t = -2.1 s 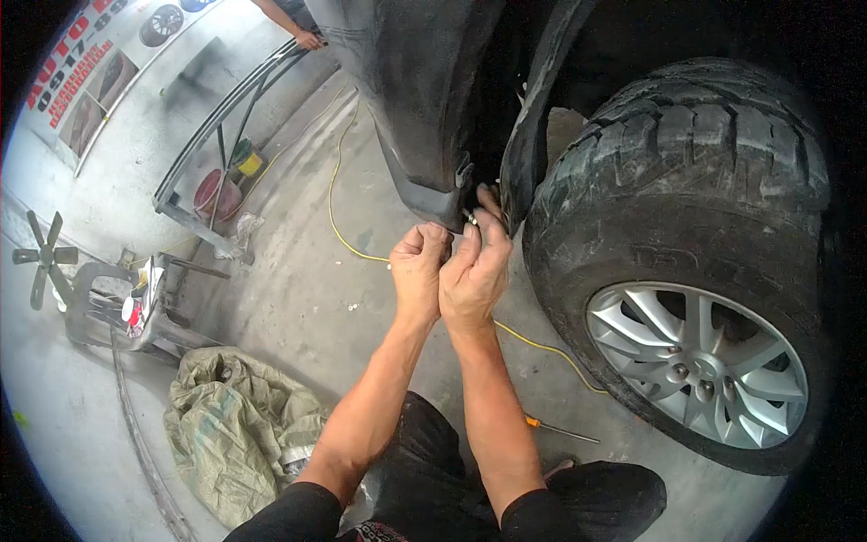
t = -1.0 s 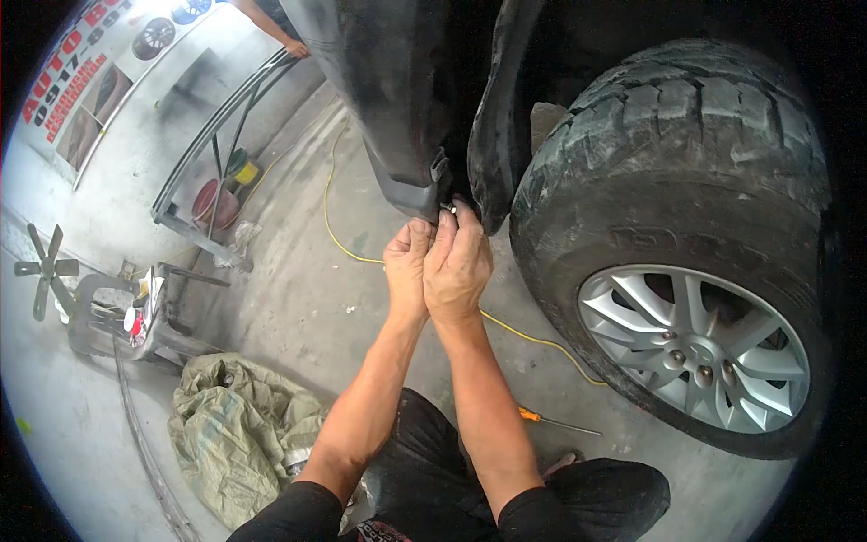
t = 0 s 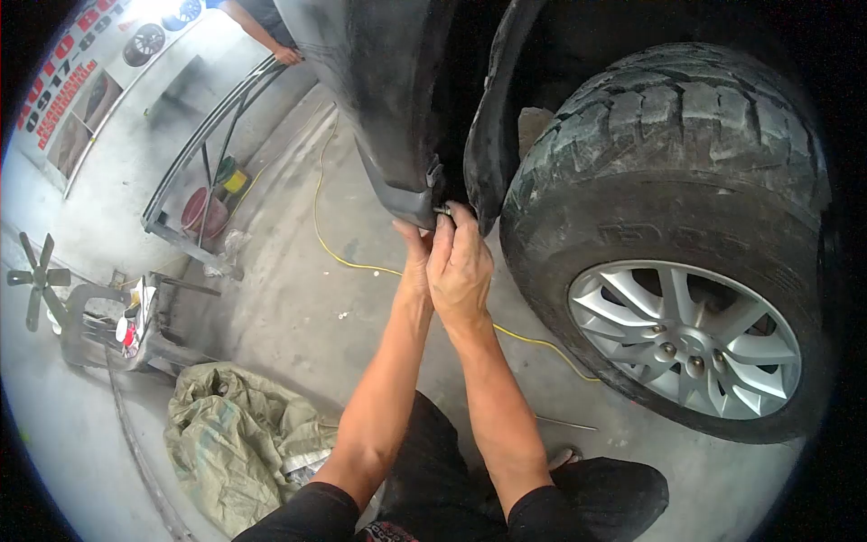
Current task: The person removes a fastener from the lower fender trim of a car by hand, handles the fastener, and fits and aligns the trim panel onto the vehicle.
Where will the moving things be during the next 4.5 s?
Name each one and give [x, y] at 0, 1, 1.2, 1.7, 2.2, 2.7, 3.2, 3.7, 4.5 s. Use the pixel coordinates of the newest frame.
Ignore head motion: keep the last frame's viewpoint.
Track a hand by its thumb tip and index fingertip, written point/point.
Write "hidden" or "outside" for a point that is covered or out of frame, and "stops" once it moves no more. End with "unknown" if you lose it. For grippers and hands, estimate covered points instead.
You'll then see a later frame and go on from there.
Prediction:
small metal bolt: [443, 210] [443, 211] [442, 213] [442, 211] [439, 222] [425, 249] [438, 250] [445, 286] [408, 289]
left hand: [411, 200]/[456, 211] [400, 203]/[457, 210] [403, 204]/[459, 212] [398, 209]/[459, 216] [382, 220]/[448, 226] [364, 213]/[441, 228] [377, 215]/[438, 223] [427, 257]/[458, 264] [432, 258]/[427, 248]
right hand: [442, 222]/[450, 206] [442, 221]/[446, 202] [443, 222]/[447, 206] [443, 221]/[445, 200] [436, 232]/[442, 219] [425, 258]/[431, 242] [441, 257]/[444, 243] [449, 291]/[457, 274] [481, 233]/[490, 254]

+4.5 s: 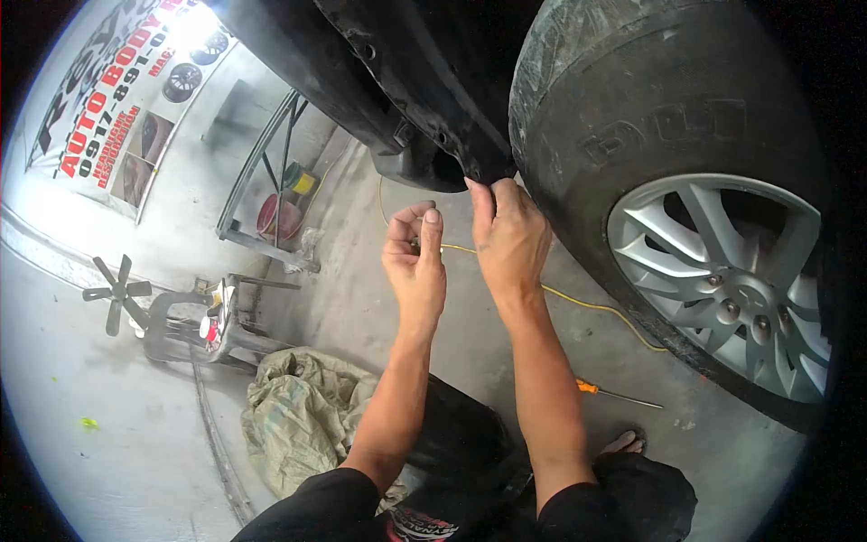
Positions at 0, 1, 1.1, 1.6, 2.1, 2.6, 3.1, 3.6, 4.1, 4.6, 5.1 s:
black plastic fender liner: [440, 88] [366, 67] [357, 73] [401, 97] [412, 116] [405, 105] [427, 83] stops
left hand: [432, 212]/[431, 206] [435, 193]/[391, 190] [446, 199]/[407, 194] [445, 167]/[378, 173] [445, 166]/[407, 151] [455, 197]/[418, 194] [500, 238]/[485, 208] [481, 221]/[462, 200] [471, 222]/[453, 204] [477, 282]/[474, 267] [475, 289]/[467, 282]
right hand: [478, 182]/[493, 202] [386, 84]/[380, 60] [390, 99]/[360, 58] [418, 98]/[354, 67] [419, 88]/[376, 55] [433, 86]/[420, 73] [442, 215]/[440, 194] [444, 167]/[414, 176] [432, 156]/[404, 191] [434, 158]/[415, 197] [429, 173]/[424, 176]

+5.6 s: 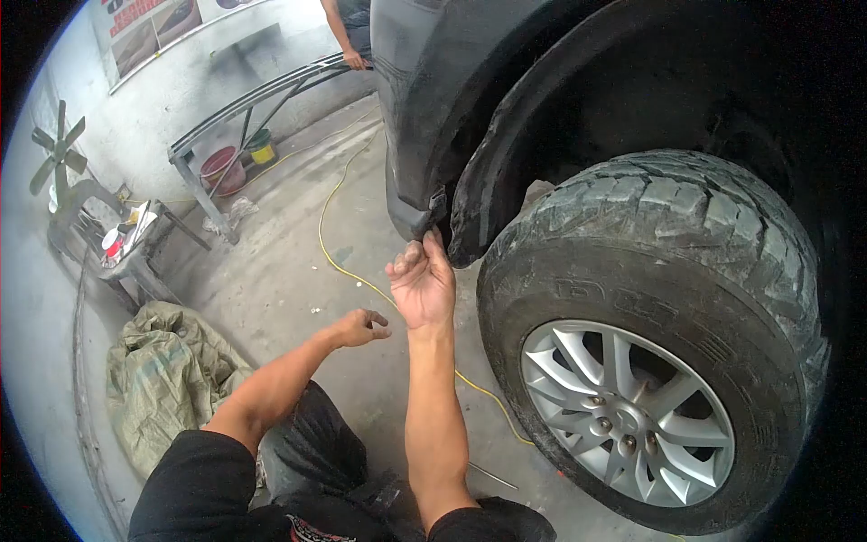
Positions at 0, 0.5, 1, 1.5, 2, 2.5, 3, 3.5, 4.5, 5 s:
left hand: [390, 336]/[384, 326] [389, 337]/[381, 326] [388, 335]/[381, 325] [386, 334]/[382, 323] [374, 332]/[370, 326] [382, 261]/[380, 255] [408, 223]/[408, 214] [411, 225]/[408, 207] [410, 226]/[415, 229] [410, 225]/[404, 212]
right hand: [432, 236]/[427, 233] [429, 231]/[421, 238] [416, 240]/[410, 229] [418, 242]/[414, 224] [424, 237]/[415, 230] [413, 244]/[412, 230] [421, 242]/[418, 231] [419, 243]/[423, 232] [418, 267]/[428, 254] [408, 265]/[408, 259]

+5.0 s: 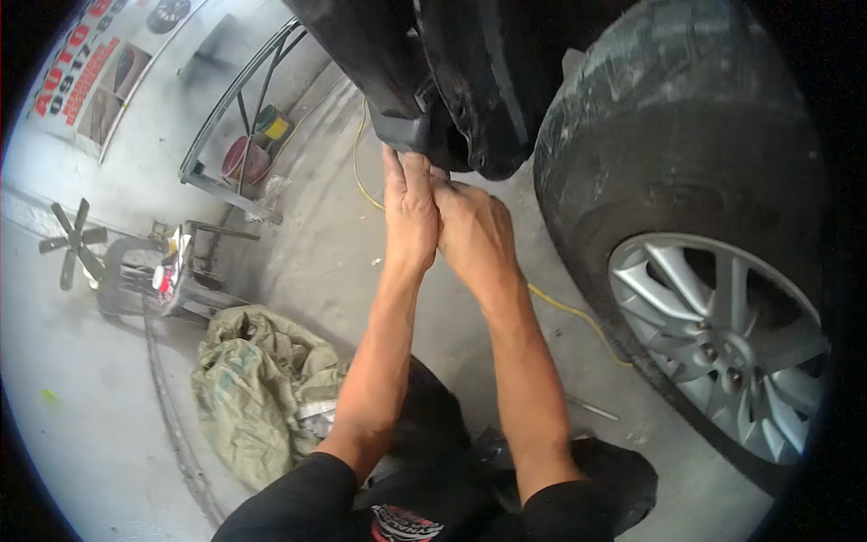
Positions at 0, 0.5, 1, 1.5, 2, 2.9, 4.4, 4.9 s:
small metal bolt: hidden hidden hidden [452, 170] [457, 179] [437, 247] [456, 160] [451, 145]
left hand: [412, 148]/[408, 132] [415, 150]/[436, 145] [422, 153]/[434, 135] [425, 150]/[425, 131] [425, 152]/[425, 130] [392, 198]/[484, 205] [428, 153]/[429, 163] [466, 169]/[469, 146]
right hand: [432, 198]/[432, 190] [436, 202]/[442, 189] [396, 160]/[398, 130] [460, 186]/[455, 154] [461, 198]/[462, 160] [456, 253]/[455, 229] [457, 164]/[461, 155] [452, 155]/[446, 140]

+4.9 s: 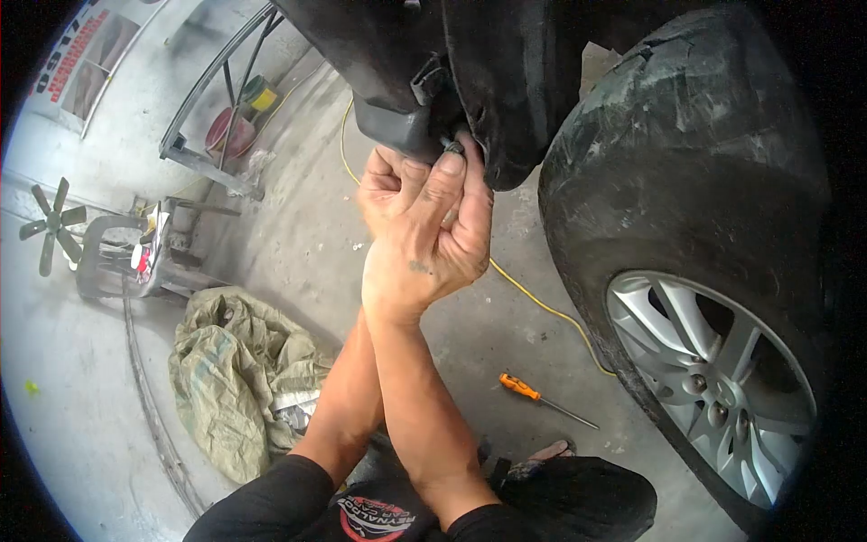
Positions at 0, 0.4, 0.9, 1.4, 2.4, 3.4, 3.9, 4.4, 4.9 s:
left hand: [467, 175]/[473, 147] [462, 179]/[461, 164] [427, 152]/[415, 163] [419, 147]/[410, 171] [423, 145]/[412, 165] [429, 146]/[406, 171] stops
right hand: [452, 159]/[445, 138] [428, 157]/[422, 140] [455, 151]/[451, 136] [456, 148]/[450, 127] [446, 154]/[453, 138] [458, 141]/[463, 132] [458, 158]/[471, 126] [456, 159]/[466, 144] [454, 163]/[465, 142]

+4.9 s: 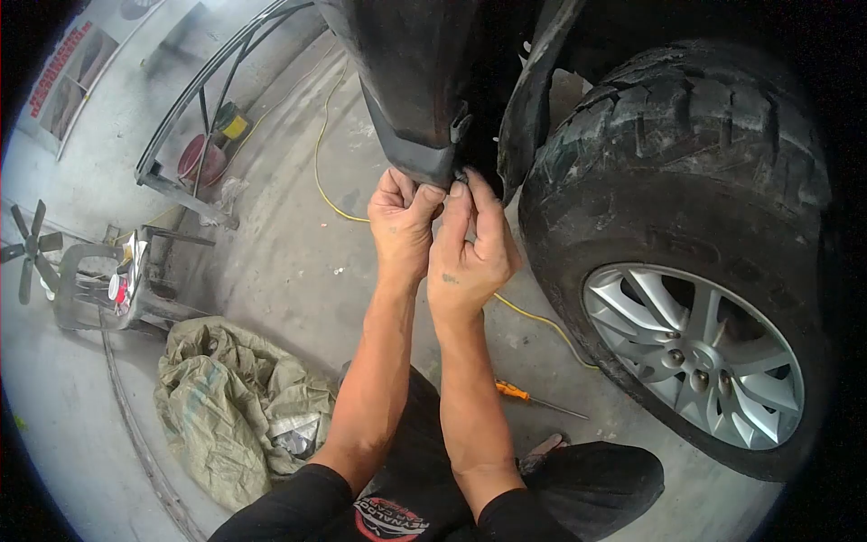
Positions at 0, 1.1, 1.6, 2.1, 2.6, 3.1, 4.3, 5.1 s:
small metal bolt: [461, 176] [459, 182] [454, 242] hidden hidden hidden hidden hidden
black plastic fender liner: [528, 106] [528, 106] [528, 106] [528, 106] [533, 107] [531, 124] [512, 122] [571, 9]
left hand: [443, 173]/[412, 196] [441, 181]/[410, 200] [408, 204]/[452, 215] [376, 206]/[394, 215] [468, 185]/[422, 163] [469, 169]/[420, 151] [459, 184]/[423, 162] [471, 93]/[309, 17]
right hand: [464, 187]/[471, 170] [458, 191]/[467, 178] [443, 248]/[457, 240] [438, 228]/[467, 187] [458, 235]/[460, 193] [477, 231]/[477, 187] [452, 214]/[462, 175] [400, 185]/[462, 136]

